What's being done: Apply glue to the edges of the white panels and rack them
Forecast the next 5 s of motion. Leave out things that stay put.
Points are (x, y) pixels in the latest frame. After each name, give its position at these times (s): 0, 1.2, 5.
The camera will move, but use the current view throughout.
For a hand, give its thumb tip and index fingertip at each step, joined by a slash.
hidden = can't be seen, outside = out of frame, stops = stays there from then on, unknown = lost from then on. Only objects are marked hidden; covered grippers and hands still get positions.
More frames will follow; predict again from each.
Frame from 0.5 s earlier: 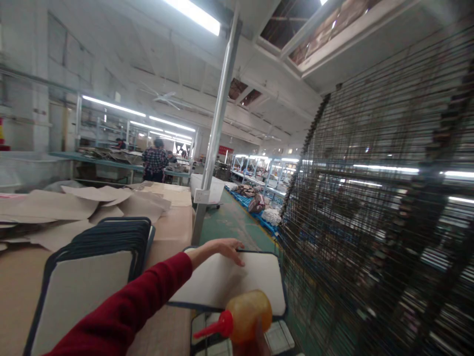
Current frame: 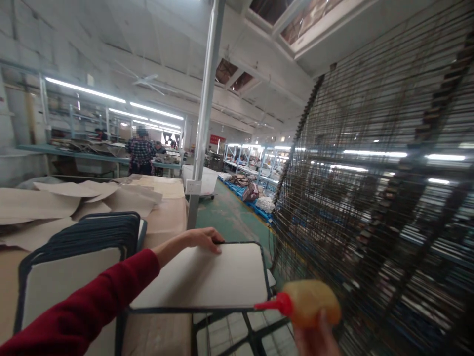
amber glue squeeze bottle with red nozzle: (307, 304) (323, 294) hidden
white panel with dark blue trim: (201, 278) (197, 289) (219, 292)
left hand: (223, 256)/(223, 256) (217, 263)/(222, 268) (224, 251)/(224, 255)
right hand: (322, 307)/(311, 298) (329, 302)/(334, 277) unknown

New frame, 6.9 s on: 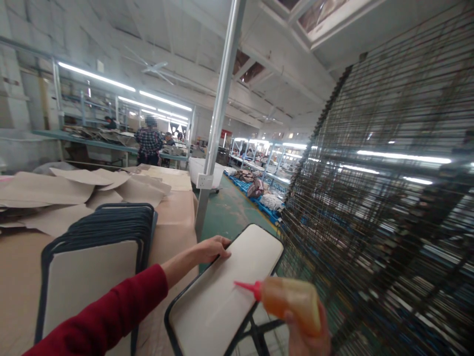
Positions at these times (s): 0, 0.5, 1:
amber glue squeeze bottle with red nozzle: (287, 301) (274, 296) (284, 296)
white panel with dark blue trim: (225, 291) (220, 284) (219, 281)
left hand: (232, 261)/(238, 256) (227, 257)/(235, 251) (223, 253)/(232, 247)
right hand: (290, 295)/(307, 285) (275, 298)/(295, 286) (282, 297)/(299, 292)

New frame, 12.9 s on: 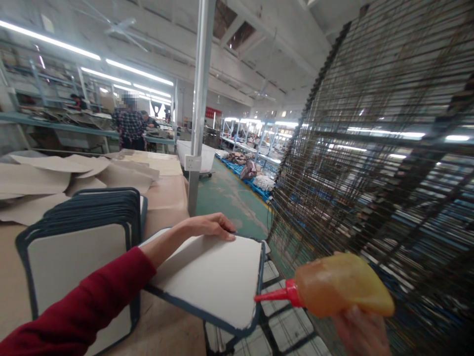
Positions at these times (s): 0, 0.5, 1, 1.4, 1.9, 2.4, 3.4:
amber glue squeeze bottle with red nozzle: hidden hidden hidden (328, 278) (310, 265) (300, 266) (299, 273)
white panel with dark blue trim: (201, 272) (196, 264) (194, 275) (191, 280) (185, 280) (185, 282) (193, 281)
left hand: (238, 240)/(236, 248) (232, 231)/(231, 239) (226, 228)/(226, 235) (221, 226)/(215, 232) (213, 225)/(207, 230) (211, 222)/(204, 228) (218, 215)/(208, 221)

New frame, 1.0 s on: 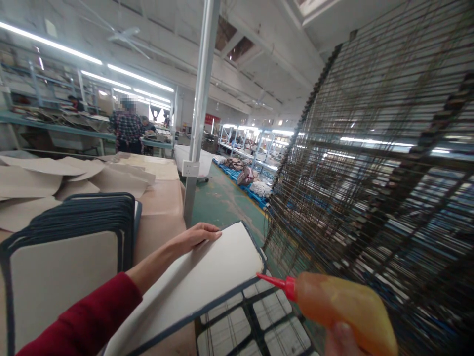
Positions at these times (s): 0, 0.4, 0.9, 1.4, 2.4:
amber glue squeeze bottle with red nozzle: hidden (325, 289) (307, 276) (298, 276) (296, 284)
white panel with dark blue trim: (189, 287) (185, 292) (179, 292) (180, 294) (188, 292)
left hand: (223, 236)/(223, 243) (219, 235)/(211, 241) (210, 233)/(203, 238) (208, 230)/(200, 236) (215, 223)/(205, 228)

